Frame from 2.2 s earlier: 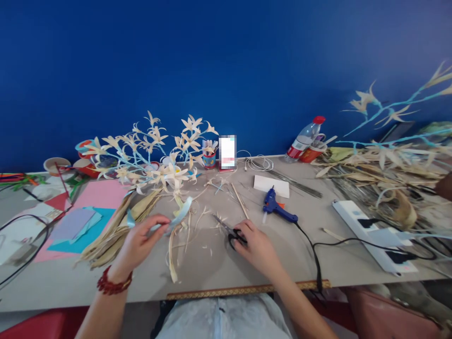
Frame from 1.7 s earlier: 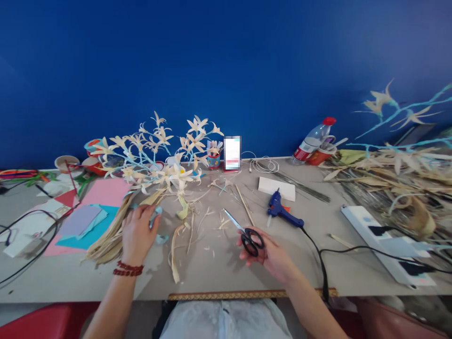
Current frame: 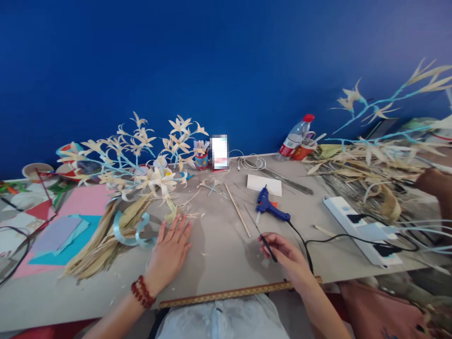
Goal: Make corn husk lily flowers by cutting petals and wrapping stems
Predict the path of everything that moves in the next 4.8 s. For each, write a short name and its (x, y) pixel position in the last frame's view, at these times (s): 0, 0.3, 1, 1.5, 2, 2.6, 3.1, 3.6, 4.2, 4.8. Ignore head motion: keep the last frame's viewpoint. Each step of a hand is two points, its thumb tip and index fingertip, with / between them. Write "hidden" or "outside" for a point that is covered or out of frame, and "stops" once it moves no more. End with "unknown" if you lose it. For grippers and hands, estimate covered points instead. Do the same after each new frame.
black-handled scissors: (262, 237) (241, 238) (236, 241) (245, 234) (246, 236) (246, 241) stops
long tan corn husk piece: (162, 235) (143, 264) stops
left hand: (196, 246)/(200, 225) (207, 270)/(211, 235) (185, 225)/(184, 221) (188, 218)/(177, 236) (192, 209)/(191, 227) (200, 208)/(206, 219) (197, 209)/(210, 217) (214, 231)/(218, 223) (202, 227)/(205, 226) (205, 231)/(202, 238)
right hand: (266, 244)/(264, 244) (250, 244)/(251, 244) (241, 246)/(243, 246) (253, 237)/(256, 237) (232, 211)/(232, 211) (204, 233)/(200, 230) (201, 232)/(198, 234) (215, 225)/(217, 227) (221, 230)/(213, 227) (237, 218)/(233, 224)

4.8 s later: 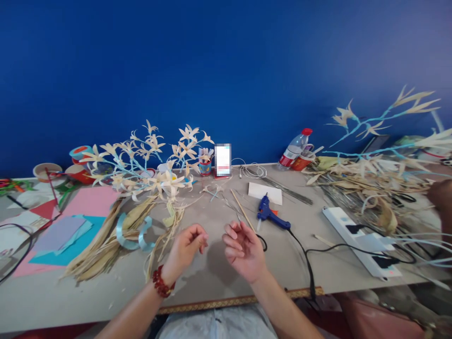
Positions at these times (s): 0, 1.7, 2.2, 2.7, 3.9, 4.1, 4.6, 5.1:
right hand: (241, 223)/(236, 228) (245, 224)/(240, 224) (215, 241)/(217, 215) (209, 265)/(205, 230) (230, 227)/(226, 222) (231, 232)/(229, 229) (240, 237)/(238, 240) (237, 242)/(234, 247)

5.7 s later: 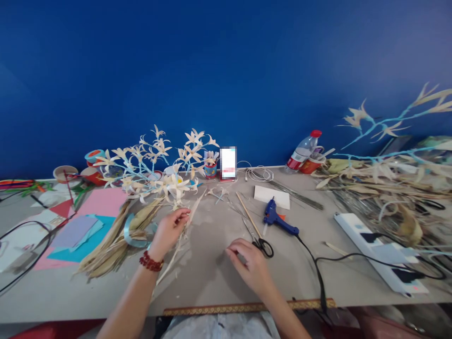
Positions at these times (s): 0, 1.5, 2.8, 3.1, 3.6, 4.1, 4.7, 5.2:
pale corn husk petal strip: (189, 218) (227, 235) (225, 230) (224, 229) (220, 230) (180, 228) (202, 226) (202, 236)
thin corn husk sliver: hidden hidden hidden hidden hidden (302, 210) (213, 256) (223, 231)
left hand: (187, 217)/(190, 212) (217, 245)/(218, 252) (218, 247)/(217, 254) (217, 247)/(216, 253) (214, 247)/(213, 255) (178, 240)/(177, 246) (202, 245)/(202, 249) (205, 260)/(204, 267)
right hand: (230, 251)/(228, 257) (223, 242)/(227, 250) (223, 252)/(224, 254) (222, 251)/(225, 253) (224, 251)/(224, 252) (296, 222)/(300, 224) (207, 262)/(208, 263) (215, 248)/(218, 250)

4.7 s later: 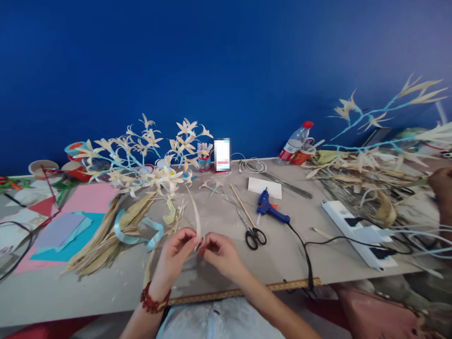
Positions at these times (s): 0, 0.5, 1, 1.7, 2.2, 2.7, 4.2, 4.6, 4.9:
pale corn husk petal strip: (197, 218) (198, 228) (199, 222) (206, 223) (238, 217) (231, 221) (229, 230) (225, 232) (224, 225)
thin corn husk sliver: (209, 247) (219, 222) (220, 230) (199, 250) hidden hidden hidden hidden hidden
left hand: (197, 237)/(197, 241) (201, 251)/(200, 257) (203, 242)/(203, 248) (209, 247)/(212, 252) (157, 291)/(154, 298) unknown
right hand: (203, 253)/(204, 253) (211, 238)/(214, 241) (213, 242)/(215, 245) (214, 238)/(215, 233) (239, 220)/(240, 220) (233, 222)/(234, 223) (231, 223)/(231, 231) (227, 224)/(227, 234) (224, 224)/(225, 235)

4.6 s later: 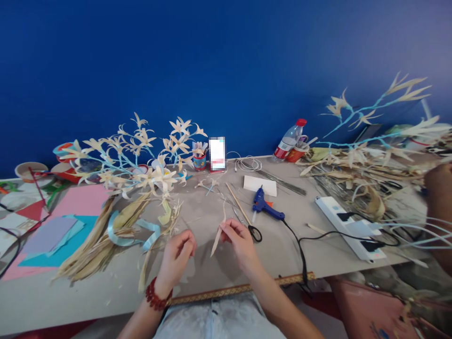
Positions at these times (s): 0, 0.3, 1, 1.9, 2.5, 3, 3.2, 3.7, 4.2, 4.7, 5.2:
black-handled scissors: (251, 230) (251, 230) (247, 230) (260, 238) (260, 221) (257, 220) (251, 221) (210, 245) (205, 247) (203, 252) (198, 249)
pale corn husk petal strip: (220, 232) (219, 225) (202, 219) (196, 217) (197, 219) (197, 219) (198, 219) (199, 218) (195, 230) (196, 232) (195, 226)
left hand: (194, 239)/(196, 251) (214, 244)/(213, 249) (207, 236)/(204, 240) (201, 232)/(200, 235) (204, 236)/(201, 240) (204, 237)/(202, 241) (204, 237)/(202, 242) (211, 238)/(212, 244) (207, 252)/(207, 259) (209, 253)/(209, 260) (204, 240)/(202, 247)
right hand: (221, 224)/(222, 233) (218, 224)/(220, 234) (251, 236)/(252, 232) (266, 248)/(250, 242) (272, 225)/(255, 225) (269, 222)/(252, 221) (259, 225)/(242, 235) (220, 256)/(222, 242) (256, 219)/(258, 228) (247, 225)/(252, 222) (223, 253)/(223, 249)

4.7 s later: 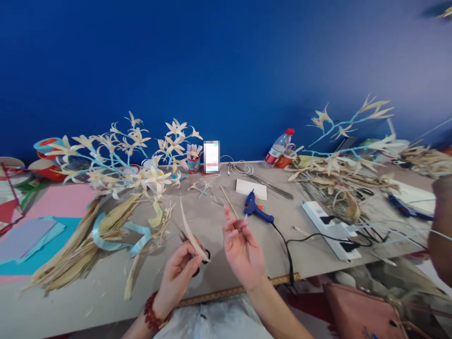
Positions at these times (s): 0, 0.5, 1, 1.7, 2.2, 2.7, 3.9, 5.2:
black-handled scissors: (197, 252) (194, 249) (203, 251) (210, 253) stops
pale corn husk petal strip: (189, 234) (188, 227) (191, 226) (189, 217) (190, 214) (192, 214) (194, 215) (195, 210)
left hand: (201, 255)/(202, 262) (196, 242)/(195, 249) (200, 239)/(197, 244) (199, 231)/(198, 235) (200, 230)/(200, 234) (199, 228)/(199, 234) (201, 228)/(203, 234) (202, 228)/(203, 235)
right hand: (239, 226)/(245, 223) (216, 255)/(215, 251) (205, 262)/(205, 258) (213, 270)/(214, 269) (213, 264)/(217, 267) (208, 261)/(219, 267) stops

